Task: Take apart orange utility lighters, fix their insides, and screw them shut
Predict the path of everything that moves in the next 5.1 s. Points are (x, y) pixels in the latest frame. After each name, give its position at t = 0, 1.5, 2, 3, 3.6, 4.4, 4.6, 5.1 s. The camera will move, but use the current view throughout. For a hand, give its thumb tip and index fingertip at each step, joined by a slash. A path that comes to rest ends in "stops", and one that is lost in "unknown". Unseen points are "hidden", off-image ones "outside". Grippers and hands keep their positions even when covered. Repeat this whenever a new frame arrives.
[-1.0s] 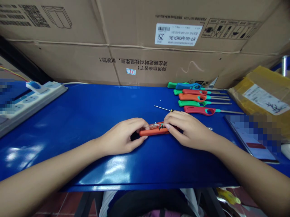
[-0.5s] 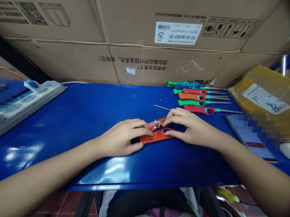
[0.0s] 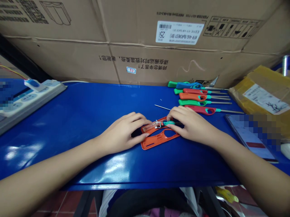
orange lighter casing half (inner side up): (159, 139) (159, 139) (159, 139) (159, 139) (159, 139) (159, 139) (157, 141) (153, 133)
orange lighter casing half (cover): (159, 121) (157, 124) (155, 115) stops
clear fuel tank: (150, 127) (151, 131) (150, 133) (150, 128) (149, 128) (143, 129) (148, 124) (148, 124)
teal plastic trigger: (169, 123) (163, 131) (165, 128) (167, 123) (171, 121) stops
metal lighter nozzle with wires: hidden hidden (181, 133) (183, 126) (182, 128) (179, 121) (180, 126) (179, 130)
left hand: (148, 134)/(153, 126) (148, 134)/(149, 133) (145, 133)/(148, 133) (150, 138)/(155, 128) (149, 140)/(149, 133) (147, 136)/(148, 125) (150, 141)/(144, 131) (146, 139)/(145, 133)
right hand: (168, 125)/(169, 122) (167, 132)/(167, 136) (168, 133)/(169, 131) (167, 125)/(162, 124) (184, 121)/(179, 119) (179, 124)/(180, 123) (178, 128)/(178, 127) (176, 132)/(177, 132)

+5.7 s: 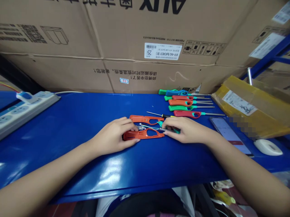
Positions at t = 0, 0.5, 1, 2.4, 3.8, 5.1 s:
orange lighter casing half (inner side up): (143, 134) (143, 135) (143, 134) (142, 135) (143, 137) (138, 129)
teal plastic trigger: (160, 124) (160, 124) (160, 124) (160, 124) (161, 124) (149, 124)
metal lighter nozzle with wires: (169, 131) (168, 133) (164, 134) (162, 133) (187, 125) (187, 125)
left hand: (138, 139)/(138, 133) (138, 141)/(140, 131) (139, 140)/(143, 134) (140, 140)/(144, 135) (141, 137)/(144, 137) (150, 138)/(151, 130)
right hand: (166, 132)/(164, 133) (168, 135)/(168, 135) (167, 135)/(168, 137) (164, 134)/(165, 137) (165, 124)/(163, 123) (154, 132)/(151, 132)

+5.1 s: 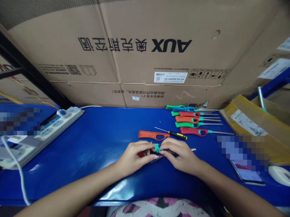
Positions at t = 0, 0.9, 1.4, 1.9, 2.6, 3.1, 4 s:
orange lighter casing half (inner side up): (146, 154) (146, 154) (146, 154) (146, 154) (146, 154) (150, 152) (151, 150)
metal lighter nozzle with wires: (193, 149) (193, 149) (193, 149) (193, 149) (192, 148) (192, 146) (188, 144)
left hand: (157, 157)/(159, 149) (155, 152)/(157, 146) (156, 153)/(156, 147) (156, 154)/(159, 148) (150, 148)/(153, 147) (148, 152)/(151, 153) (150, 152)/(152, 153)
right hand: (161, 152)/(158, 152) (162, 151)/(160, 147) (159, 156)/(158, 150) (157, 152)/(159, 154) (163, 150)/(162, 152) (163, 154)/(164, 156) (163, 153)/(162, 155)

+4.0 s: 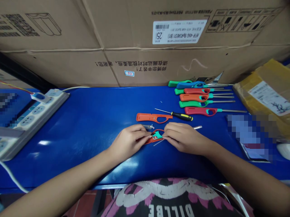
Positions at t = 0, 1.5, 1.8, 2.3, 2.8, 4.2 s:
metal lighter nozzle with wires: (197, 128) (197, 127) (197, 127) (196, 127) (195, 126) (188, 123)
left hand: (150, 137)/(152, 138) (151, 138)/(153, 137) (152, 137)/(154, 137) (151, 139)/(150, 139) (152, 140)/(152, 136) (150, 144)/(154, 134)

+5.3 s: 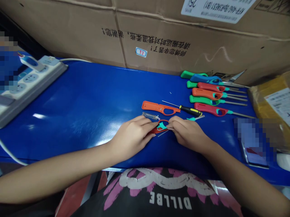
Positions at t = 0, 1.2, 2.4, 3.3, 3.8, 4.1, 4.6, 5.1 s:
orange lighter casing half (inner side up): (156, 130) (156, 123) (158, 124) (160, 127) stops
clear fuel tank: (150, 116) (150, 116) (150, 116) (151, 113) (157, 119) (157, 120) (161, 121) (160, 121)
teal plastic trigger: (162, 126) (163, 124) (163, 121) (169, 122) stops
metal lighter nozzle with wires: (195, 119) (205, 121) (203, 122) (202, 121) (211, 119) stops
left hand: (155, 133)/(160, 125) (154, 129)/(163, 122) (156, 127)/(159, 122) (149, 115)/(151, 113) (157, 123)/(158, 120) (159, 124)/(159, 118) (160, 121)/(161, 118) (160, 120)/(160, 118)
right hand: (172, 127)/(168, 128) (173, 127)/(168, 126) (168, 131)/(164, 129) (168, 130)/(165, 130) (174, 121)/(174, 123) (173, 122)/(173, 122) (171, 125)/(172, 126) (172, 124)/(171, 125)

